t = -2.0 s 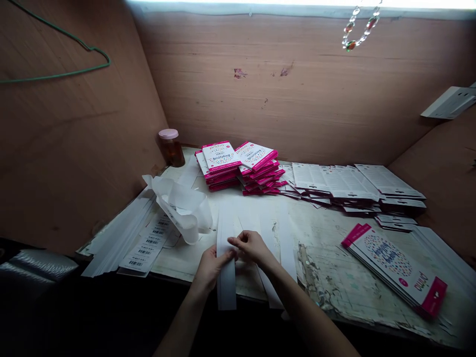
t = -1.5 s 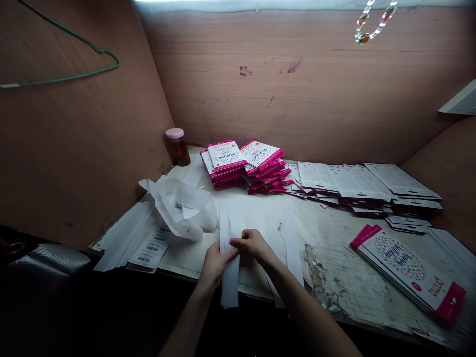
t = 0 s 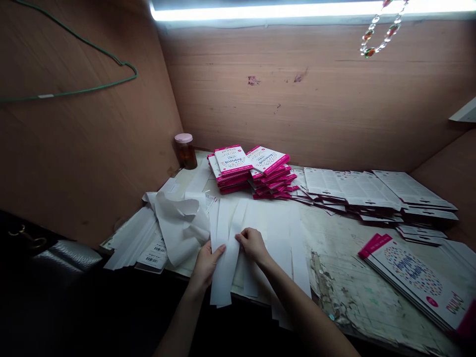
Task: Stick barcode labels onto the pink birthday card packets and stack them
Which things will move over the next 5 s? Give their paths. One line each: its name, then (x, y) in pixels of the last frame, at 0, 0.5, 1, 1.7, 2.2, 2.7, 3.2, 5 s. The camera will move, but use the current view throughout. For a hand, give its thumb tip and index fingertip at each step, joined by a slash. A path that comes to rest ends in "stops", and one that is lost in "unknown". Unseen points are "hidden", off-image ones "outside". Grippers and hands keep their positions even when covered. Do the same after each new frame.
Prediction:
bunch of white backing strips: (223, 254) (178, 219) (159, 220) (137, 222) stops
long barcode label sheet: (181, 223) (181, 223) (181, 223) (181, 223) (181, 223) (181, 223) (181, 223) (196, 226)
stack of pink birthday card packets: (420, 284) (420, 284) (420, 284) (420, 284) (426, 271) (423, 268) (434, 292) (286, 264)
left hand: (228, 243)/(225, 240) (171, 222)/(179, 209) unknown
right hand: (238, 235)/(241, 242) (248, 244)/(254, 245) (330, 292)/(326, 286) (247, 260)/(245, 239) (434, 281)/(433, 274) (438, 270)/(441, 276) (439, 312)/(433, 305) (243, 275)/(245, 265)

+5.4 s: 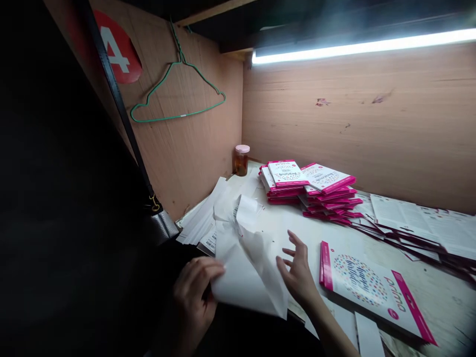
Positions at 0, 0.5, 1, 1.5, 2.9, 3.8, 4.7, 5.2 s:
long barcode label sheet: (245, 263) (236, 230) (252, 192) (241, 203) (245, 199) (244, 206) (246, 213) (245, 212)
left hand: (212, 286)/(225, 280) (207, 211)/(212, 198) (243, 212)/(244, 214) unknown
right hand: (281, 256)/(289, 237) (252, 262)/(248, 258) (280, 159)/(276, 166) (250, 211)/(252, 204) (256, 211)/(256, 207) (260, 221)/(255, 224) (257, 215)/(256, 211) (257, 216)/(255, 213)

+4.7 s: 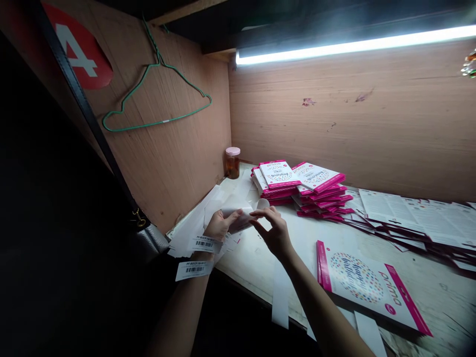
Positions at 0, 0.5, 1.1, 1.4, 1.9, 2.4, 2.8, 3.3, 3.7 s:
barcode label: (194, 270) (196, 267) (194, 261) (200, 257) (196, 264) (198, 264) (194, 261) (196, 262) (197, 263)
barcode label: (204, 244) (206, 241) (200, 235) (205, 232) (205, 240) (207, 238) (201, 235) stops
barcode label: hidden hidden (246, 244) (193, 286) (188, 294) stops
barcode label: hidden hidden hidden hidden hidden hidden (248, 220) (196, 308) (191, 320)
left hand: (243, 207)/(242, 208) (241, 205)/(239, 210) (231, 199)/(228, 201) (233, 198)/(228, 200) (239, 201)/(240, 203) (238, 203)/(239, 203) (233, 200)/(232, 201) unknown
right hand: (251, 220)/(250, 216) (251, 222)/(249, 218) (254, 243)/(252, 245) (206, 286)/(210, 280) (249, 215)/(249, 211) (250, 216)/(247, 212) (255, 223)/(253, 227) (200, 308)/(212, 294) (250, 216)/(248, 213)

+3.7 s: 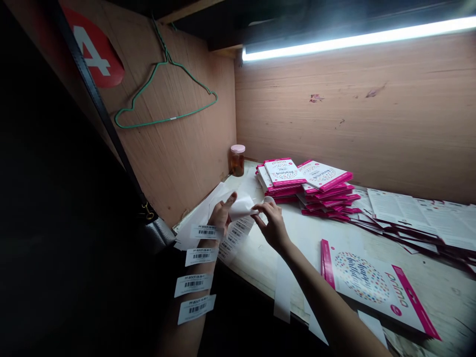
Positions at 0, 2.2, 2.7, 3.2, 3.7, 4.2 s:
long barcode label sheet: (241, 211) (274, 225) stops
stack of pink birthday card packets: (371, 285) (365, 278) (383, 287) (386, 309) (360, 276) (364, 277)
barcode label: (202, 256) (297, 264) (304, 275) (310, 287) (317, 299) (316, 295)
barcode label: (207, 232) (311, 257) (317, 264) (323, 272) (330, 280) (329, 283)
barcode label: (193, 284) (280, 277) (284, 284) (288, 290) (292, 297) (296, 296)
barcode label: (196, 308) (265, 293) hidden hidden hidden hidden
white paper band strip: hidden (368, 336) (368, 336) (368, 336) (368, 336) (370, 324)
left hand: (241, 196)/(240, 200) (339, 261)/(321, 247) unknown
right hand: (253, 212)/(252, 209) (403, 291)/(411, 296) (442, 331)/(436, 312) (437, 338)/(428, 325) (390, 284)/(398, 283) (360, 234)/(361, 229)

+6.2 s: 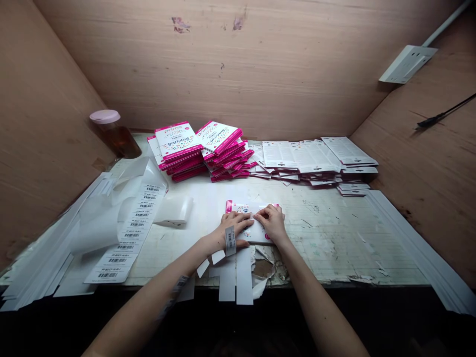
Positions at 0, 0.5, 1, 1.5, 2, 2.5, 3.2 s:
stack of pink birthday card packets: (253, 223) (252, 223) (255, 223) (253, 224) (252, 223) (254, 225) (289, 219)
barcode label: (218, 257) (216, 253) (215, 254) (216, 253) (216, 253) (197, 245) (226, 217)
barcode label: (231, 240) (229, 238) (235, 254) (249, 219) (253, 219) (261, 222) (292, 210)
barcode label: (203, 268) (202, 265) (201, 264) (201, 265) (201, 264) (203, 253) (205, 233)
white paper band strip: (257, 228) (257, 230) (255, 222) (256, 231) (255, 230) (253, 226) (290, 220)
left hand: (248, 247)/(255, 222) (249, 248)/(254, 225) (246, 244)/(254, 225) (247, 246)/(252, 227) (247, 247)/(252, 227) (256, 219)/(252, 203) (273, 204)/(263, 198)
right hand: (254, 211)/(257, 217) (256, 212)/(258, 213) (246, 250)/(242, 255) (254, 212)/(257, 214) (255, 207)/(265, 195) (268, 242)/(270, 229) (317, 238)/(314, 224)

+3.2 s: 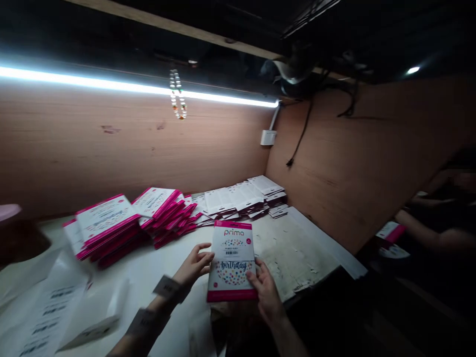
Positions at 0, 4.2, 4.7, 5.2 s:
stack of pink birthday card packets: (232, 261) (294, 250) stops
barcode label: (233, 251) (280, 252) stops
left hand: (210, 253)/(207, 248) outside outside (126, 347)/(136, 322)

